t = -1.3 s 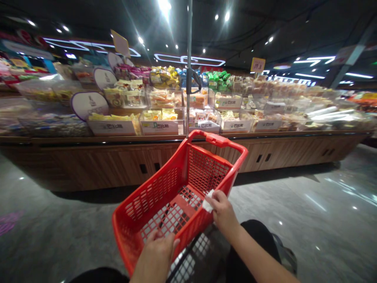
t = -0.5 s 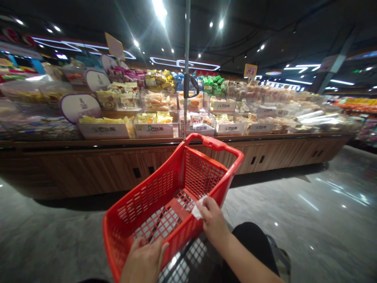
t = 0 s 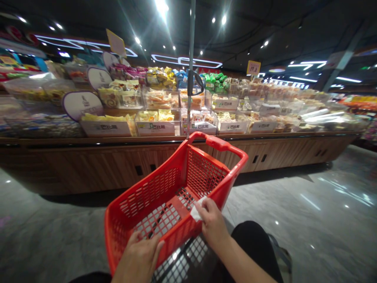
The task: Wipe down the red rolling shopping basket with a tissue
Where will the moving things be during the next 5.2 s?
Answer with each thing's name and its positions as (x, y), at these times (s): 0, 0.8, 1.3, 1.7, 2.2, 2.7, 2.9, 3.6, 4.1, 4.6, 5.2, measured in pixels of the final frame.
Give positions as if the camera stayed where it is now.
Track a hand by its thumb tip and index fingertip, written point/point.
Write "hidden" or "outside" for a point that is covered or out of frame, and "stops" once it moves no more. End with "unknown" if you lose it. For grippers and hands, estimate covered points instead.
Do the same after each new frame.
red rolling shopping basket: (174, 204) (170, 206) (171, 203) (171, 203) (169, 204) (163, 206) (160, 205) (157, 205) (154, 206) (153, 204) (152, 200)
white tissue: (198, 209) (205, 206) (219, 194) (221, 195) (221, 193) (221, 194) (220, 195) (223, 191) (217, 196) (227, 188) (219, 192)
left hand: (160, 242)/(160, 246) (157, 243)/(153, 248) (186, 213)/(184, 221) (186, 215)/(183, 222) (184, 216)/(182, 223) (177, 222)/(175, 225) (174, 224)/(171, 223) (167, 223)/(167, 225) (162, 223)/(162, 223) (156, 222)/(156, 222) (207, 196)/(199, 200)
right hand: (207, 212)/(195, 202) (214, 211)/(200, 200) (224, 204)/(211, 191) (226, 205)/(213, 191) (227, 203)/(214, 190) (229, 203)/(216, 189) (230, 201)/(217, 187) (233, 195)/(222, 183) (228, 199)/(215, 187) (235, 196)/(221, 184) (228, 198)/(215, 186)

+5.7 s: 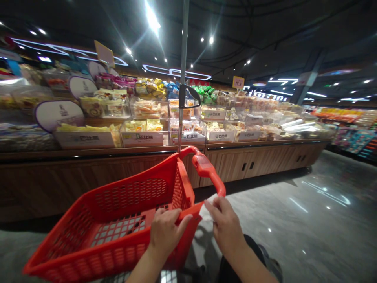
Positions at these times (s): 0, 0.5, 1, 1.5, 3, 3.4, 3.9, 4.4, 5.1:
red rolling shopping basket: (133, 220) (132, 219) (134, 218) (137, 217) (119, 230) (114, 235) (121, 232) stops
white tissue: (207, 208) (211, 212) (216, 207) (216, 209) (212, 183) (212, 188) (210, 198) (201, 209) (196, 206)
left hand: (189, 214)/(181, 220) (181, 222)/(174, 225) (183, 228)/(174, 219) (189, 218)/(179, 221) (191, 223)/(180, 226) (192, 224)/(180, 226) (192, 223)/(181, 226) (192, 223)/(180, 226) (189, 224)/(176, 227)
right hand: (220, 213)/(205, 200) (223, 217)/(206, 205) (226, 220)/(210, 204) (216, 221)/(210, 213) (214, 183)/(211, 186) (211, 189)/(210, 195) (212, 198)/(217, 208) (207, 206)/(210, 216) (203, 214)/(199, 221)

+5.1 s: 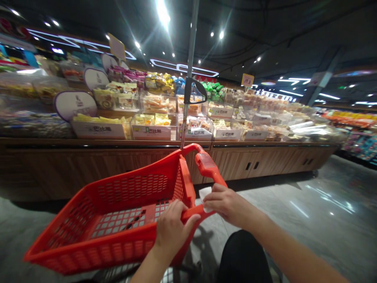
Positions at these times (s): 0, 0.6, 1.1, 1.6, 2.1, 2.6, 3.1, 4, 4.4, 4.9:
red rolling shopping basket: (133, 214) (136, 209) (149, 202) (153, 201) (157, 201) (165, 199) (166, 198) (162, 200) stops
white tissue: (206, 197) (219, 190) (217, 186) (217, 196) (212, 202) (205, 208) (203, 199) (189, 199) (187, 209) (202, 191)
left hand: (197, 214)/(185, 216) (190, 218)/(178, 218) (179, 221)/(169, 219) (212, 227)/(206, 208) (207, 231)/(203, 227) (192, 243)/(189, 237) (182, 249)/(182, 237) (194, 235)/(202, 221) (193, 233)/(200, 220) (191, 232)/(198, 219)
right hand: (212, 205)/(208, 212) (224, 200)/(217, 198) (223, 195)/(216, 192) (221, 206)/(215, 200) (216, 208)/(209, 205) (210, 211)/(203, 209) (208, 204)/(201, 204) (190, 207)/(194, 209) (186, 205)/(194, 206) (204, 192)/(199, 193)

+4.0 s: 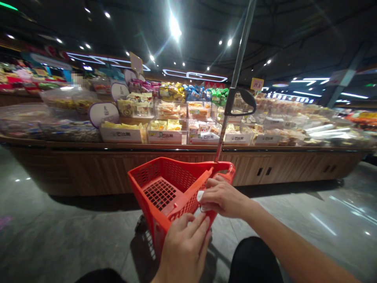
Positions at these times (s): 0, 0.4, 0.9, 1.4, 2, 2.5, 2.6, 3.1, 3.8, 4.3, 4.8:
white tissue: (201, 198) (199, 207) (213, 192) (206, 187) (202, 188) (205, 183) (210, 178) (211, 175) (214, 187) (211, 210) (218, 203)
left hand: (207, 231)/(213, 219) (205, 229)/(211, 218) (203, 228)/(210, 216) stops
right hand: (202, 205)/(206, 208) (198, 204)/(206, 206) (215, 192)/(210, 193) (205, 189)/(203, 188) (202, 184)/(202, 187) (205, 180)/(205, 184) (208, 174)/(210, 178) (212, 175)/(212, 176) (220, 187)/(214, 184) (218, 219)/(213, 216) (221, 214)/(217, 210)

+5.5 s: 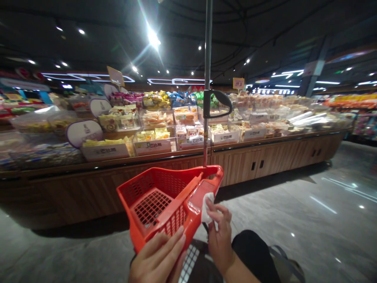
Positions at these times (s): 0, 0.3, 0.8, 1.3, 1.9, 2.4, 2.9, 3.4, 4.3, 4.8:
red rolling shopping basket: (167, 207) (168, 207) (168, 206) (167, 206) (163, 209) (160, 208) (156, 208) (150, 210) stops
white tissue: (208, 208) (215, 193) (208, 206) (212, 201) (205, 205) (203, 195) (201, 198) (195, 193) (192, 201) (186, 216)
right hand: (213, 214)/(209, 211) (218, 205)/(214, 202) (212, 216)/(208, 213) (214, 215)/(210, 212) (210, 206)/(203, 203) (209, 196)/(203, 195) (206, 196)/(202, 199) (193, 190)/(194, 195) (196, 199)/(197, 203) (195, 220)/(191, 223)

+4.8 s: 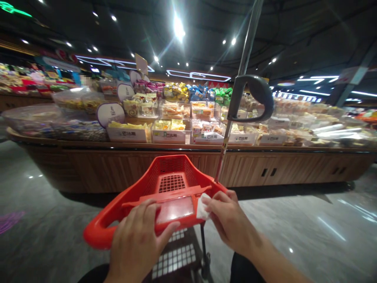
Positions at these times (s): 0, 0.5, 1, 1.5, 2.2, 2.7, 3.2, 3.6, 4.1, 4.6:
red rolling shopping basket: (167, 195) (170, 193) (171, 191) (176, 189) (173, 187) (172, 191) (168, 198) (167, 197) (172, 197) (188, 198)
white tissue: (204, 207) (195, 210) (195, 211) (194, 213) (198, 212) (211, 210) (200, 234) (196, 229) (185, 232) (179, 247)
left hand: (174, 221)/(158, 207) (160, 212)/(152, 202) (151, 207)/(151, 202) (182, 207)/(184, 196) (186, 208)/(187, 198) (170, 216)/(176, 207) (162, 234)/(173, 228) (150, 226)/(166, 221) (144, 232)/(147, 258) (165, 237)/(159, 247)
right hand: (213, 212)/(208, 214) (200, 223)/(198, 224) (200, 226)/(198, 226) (196, 229)/(192, 227) (205, 214)/(202, 213) (220, 213)/(214, 211) (210, 239)/(206, 239) (207, 238)/(200, 231) (196, 238)/(189, 238) (194, 253)/(185, 253)

